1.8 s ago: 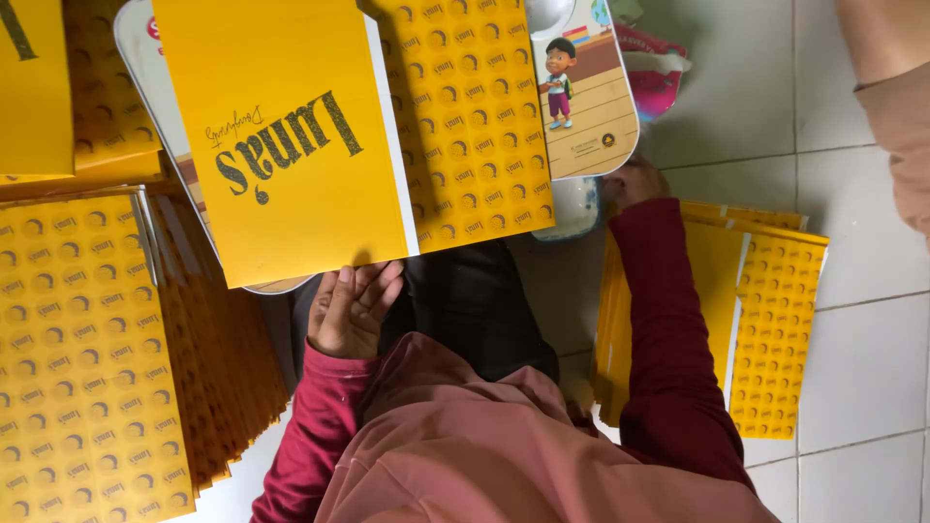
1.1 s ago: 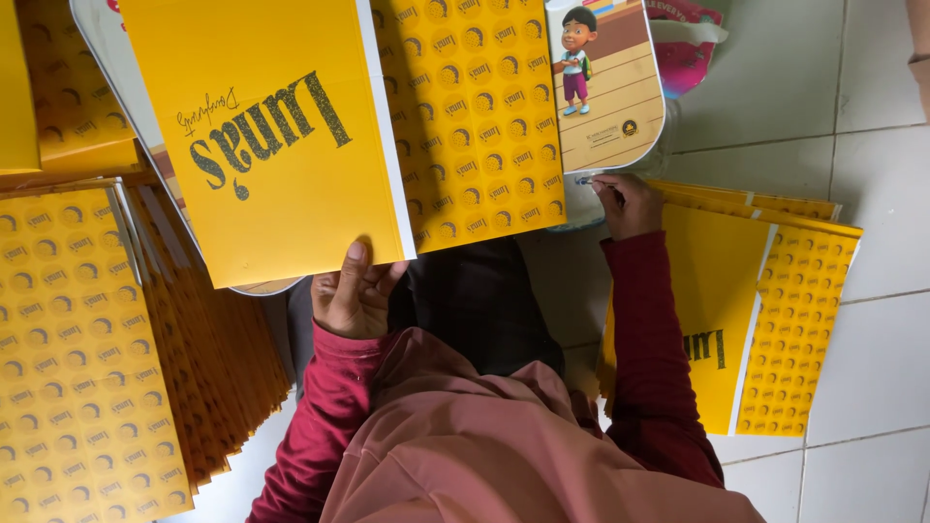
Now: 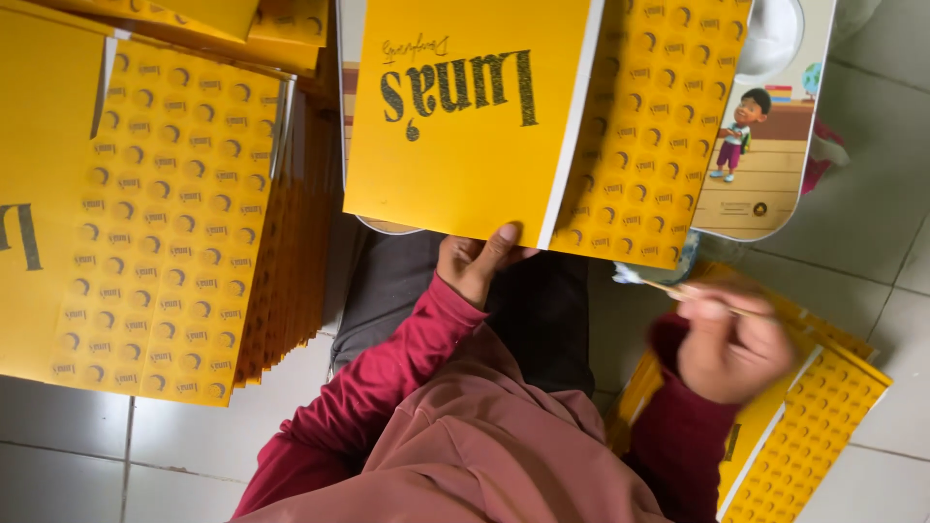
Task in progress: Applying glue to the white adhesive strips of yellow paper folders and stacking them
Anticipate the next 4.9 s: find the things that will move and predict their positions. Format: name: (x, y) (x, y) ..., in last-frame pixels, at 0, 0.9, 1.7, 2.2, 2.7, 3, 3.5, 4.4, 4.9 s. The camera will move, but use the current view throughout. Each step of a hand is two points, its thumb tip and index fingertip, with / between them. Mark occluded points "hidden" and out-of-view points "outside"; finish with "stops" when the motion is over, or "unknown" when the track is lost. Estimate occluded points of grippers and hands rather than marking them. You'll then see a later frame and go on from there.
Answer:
yellow Luna's paper folder: (541, 113) (529, 101) (532, 103) (534, 106) (533, 101) (533, 100) (534, 92) (534, 85) (534, 79)
thin wooden glue stick: (666, 288) (567, 240) (557, 250) (564, 233) (579, 143) (568, 180) (588, 65) (583, 91) (600, 1)
left hand: (514, 229)/(523, 233) (518, 227)/(526, 227) (515, 227)/(521, 229) (514, 230)/(521, 231) (513, 232)/(522, 233) (514, 230)/(522, 233) (512, 236)/(519, 232) (510, 233)/(505, 259) (509, 233)/(501, 264)
right hand: (712, 293)/(695, 300) (582, 233)/(573, 241) (575, 242)/(564, 257) (578, 230)/(564, 239) (604, 132)/(591, 139) (588, 171)/(576, 181) (608, 51)/(596, 55) (594, 77)/(594, 90) outside

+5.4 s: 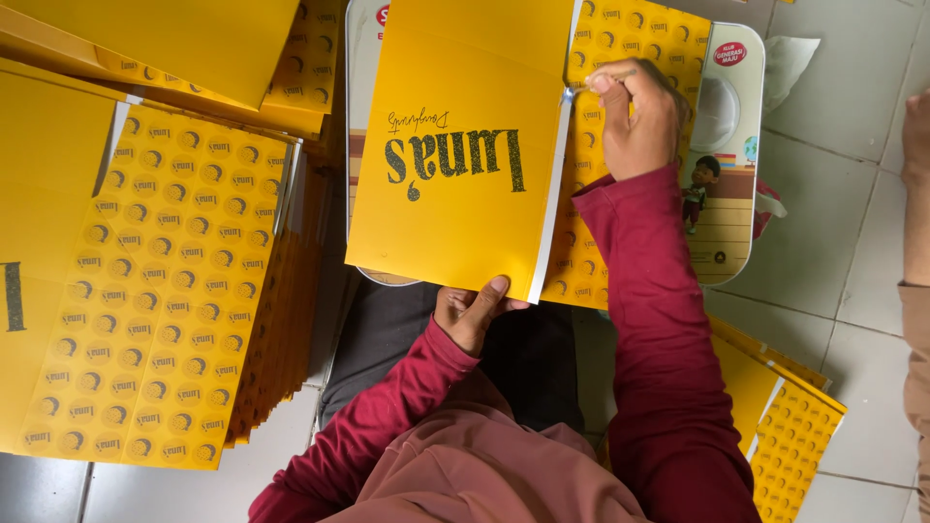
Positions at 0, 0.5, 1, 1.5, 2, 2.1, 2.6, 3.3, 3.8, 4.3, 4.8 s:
yellow Luna's paper folder: (523, 148) (520, 150) (533, 190) (517, 185) (521, 187) (523, 187) (533, 169) (531, 153) (530, 153) (531, 159) (530, 161)
thin wooden glue stick: (586, 89) (571, 200) (804, 346) (653, 296) (645, 315) (637, 315) (632, 358) (581, 329) (618, 327) (681, 344) (692, 290)
left hand: (495, 289)/(496, 276) (499, 284)/(499, 271) (506, 294)/(508, 275) (488, 277)/(483, 260) (499, 273)/(494, 261) (507, 273)/(501, 260) (529, 268)/(520, 268) (532, 262)/(521, 272) (532, 263)/(523, 269) (532, 267)/(522, 269) (504, 262)/(495, 252)
right hand: (608, 71)/(590, 78) (597, 197)/(575, 198) (837, 376)/(796, 377) (655, 295)/(653, 292) (643, 309)/(638, 309) (638, 311)/(634, 311) (656, 370)/(646, 369) (600, 338)/(589, 333) (640, 343)/(628, 340) (714, 367)/(697, 375) (691, 285)/(693, 276)

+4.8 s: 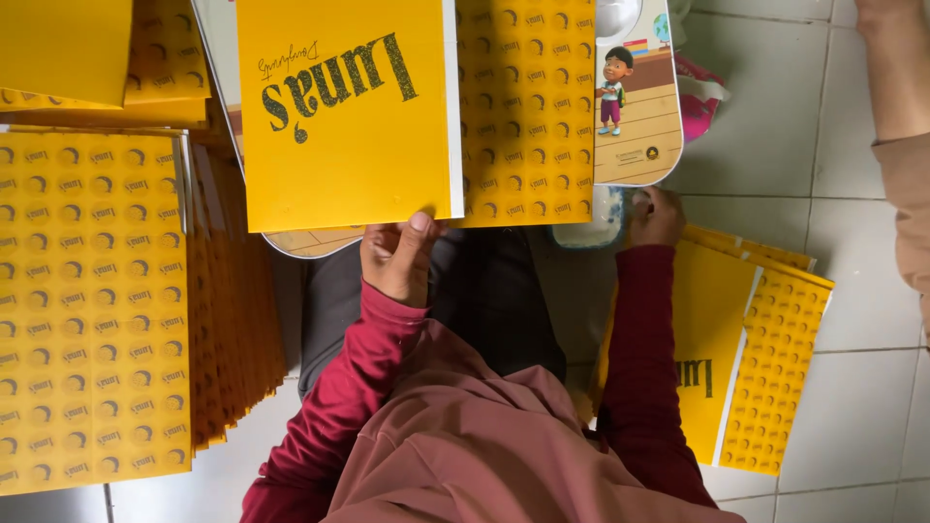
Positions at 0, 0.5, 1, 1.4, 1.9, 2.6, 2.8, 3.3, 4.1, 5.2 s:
yellow Luna's paper folder: (418, 105) (426, 95) (408, 83) (393, 90) (395, 92) (397, 98) (395, 98) (396, 100) (391, 100) (387, 99)
left hand: (421, 216)/(411, 208) (425, 229)/(414, 211) (426, 222)/(413, 202) (412, 218)/(399, 192) (416, 219)/(405, 198) (429, 227)/(422, 209) stops
right hand: (642, 199)/(642, 189) (495, 257)/(483, 232) (530, 224)/(531, 195) (506, 231)/(523, 190) (499, 225)/(516, 189) (493, 223)/(514, 184) (492, 223)/(514, 185) (490, 220)/(515, 183) (492, 219)/(514, 183) (499, 218)/(500, 194)

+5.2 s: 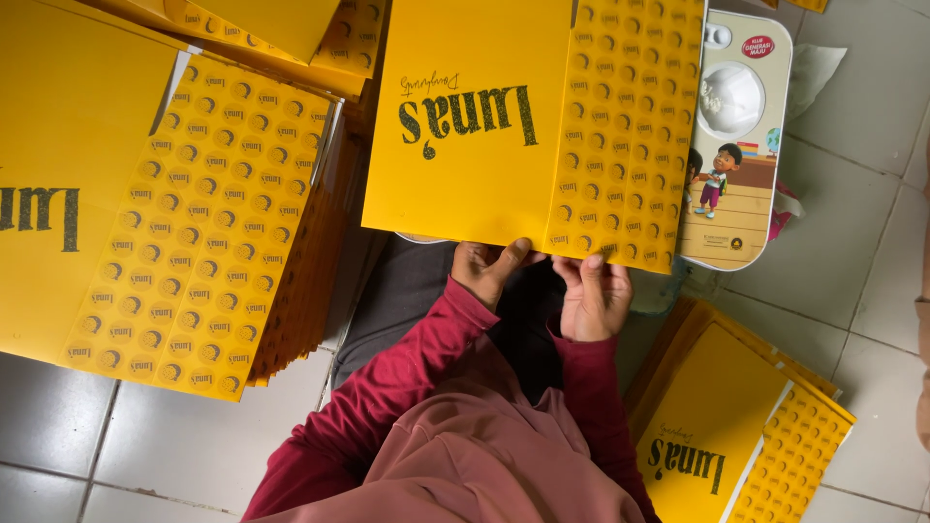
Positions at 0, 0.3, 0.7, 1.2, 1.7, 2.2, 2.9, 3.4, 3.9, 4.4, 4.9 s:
yellow Luna's paper folder: (535, 122) (539, 124) (540, 120) (544, 117) (543, 113) (561, 103) (547, 109) (551, 103) (548, 113) (545, 123) (545, 110)
left hand: (532, 240)/(529, 221) (534, 239)/(530, 225) (534, 238)/(531, 225) (542, 240)/(536, 226) (544, 244)/(536, 228) (552, 171)/(562, 151) (555, 95)/(566, 81) (567, 96)/(563, 88) (590, 139)/(576, 65) (588, 175)/(585, 75) (576, 183)/(583, 78)
right hand: (593, 254)/(599, 233) (562, 270)/(570, 261) (564, 228)/(549, 225) (565, 225)/(556, 231) (569, 224)/(555, 227) (579, 226)/(565, 231) (556, 239)/(547, 241) (563, 236)/(549, 236) (558, 234)/(553, 235) (552, 238)/(551, 235) (561, 272)/(559, 248)

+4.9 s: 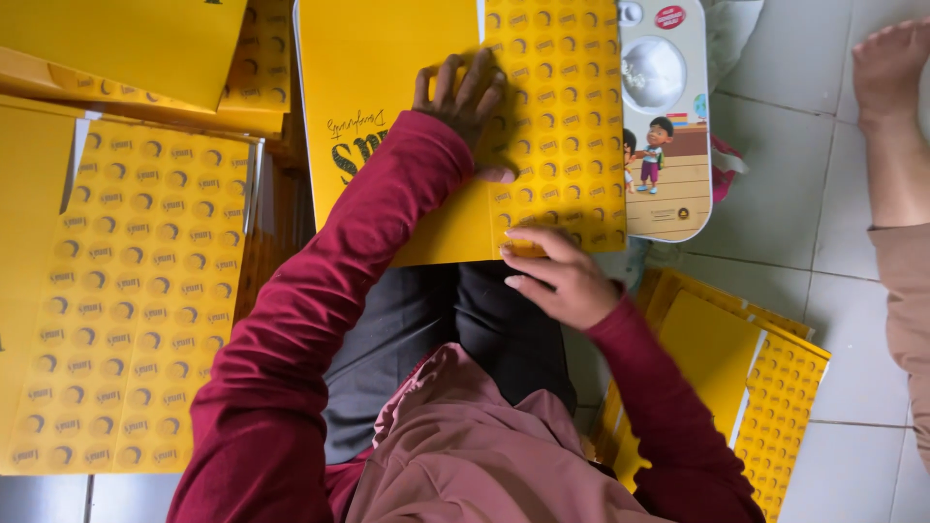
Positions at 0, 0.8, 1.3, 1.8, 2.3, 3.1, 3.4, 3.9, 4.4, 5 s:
small white tissue wad: (647, 81) (485, 251) (482, 106) (489, 243) (476, 58) (479, 97) (479, 88) (484, 177) (476, 125) (478, 54)
left hand: (512, 183)/(499, 77) (513, 182)/(499, 77) (467, 108)/(489, 62) (453, 134)/(488, 51) (447, 55)/outside (436, 119)/(451, 64) (436, 108)/(451, 55) (433, 121)/(453, 52) (451, 126)/(456, 47) (456, 80)/(451, 50)
right hand: (508, 278)/(502, 255) (496, 245)/(484, 240) (494, 90)/(493, 104) (505, 235)/(487, 239) (486, 44)/(484, 50) (491, 76)/(487, 91) (495, 79)/(486, 87) (499, 154)/(490, 174) (493, 106)/(500, 139) (486, 49)/(482, 48)

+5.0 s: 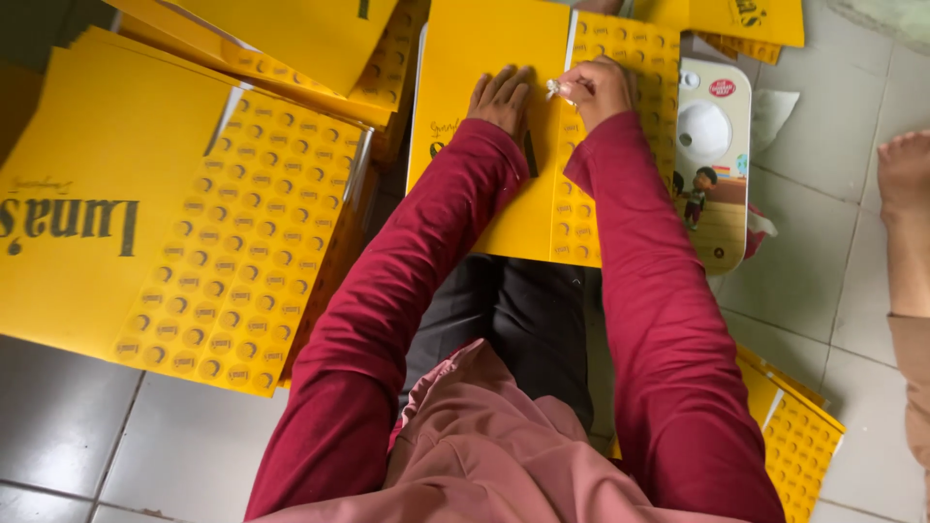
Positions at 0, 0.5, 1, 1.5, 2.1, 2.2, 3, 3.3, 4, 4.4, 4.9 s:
yellow Luna's paper folder: (545, 131) (544, 144) (520, 169) (358, 206) (190, 228) (193, 224) (185, 222) (195, 202) stops
small white tissue wad: (557, 89) (696, 140) (695, 133) (695, 133) (695, 133) (695, 133) (695, 133) (695, 133) (695, 133) (695, 133) hidden
yellow Luna's paper folder: (773, 436) (773, 436) (773, 436) (773, 436) (773, 436) (773, 436) (773, 436) (773, 436) (764, 469) (748, 469) (784, 297)
left hand: (531, 108)/(531, 84) (409, 222)/(380, 189) (388, 254)/(376, 236) (146, 374)/(94, 344) outside outside outside outside (660, 373)/(658, 349) (640, 375)/(627, 369) (619, 219)/(640, 215)
right hand: (562, 86)/(561, 84) (720, 151)/(689, 135) (629, 278)/(634, 245) (522, 334)/(513, 297) (281, 361)/(295, 366) (284, 351)/(299, 356) (301, 248)/(333, 211) (348, 289)/(360, 241) (640, 414)/(699, 408) (646, 407)/(686, 402) (841, 423)/(846, 393)

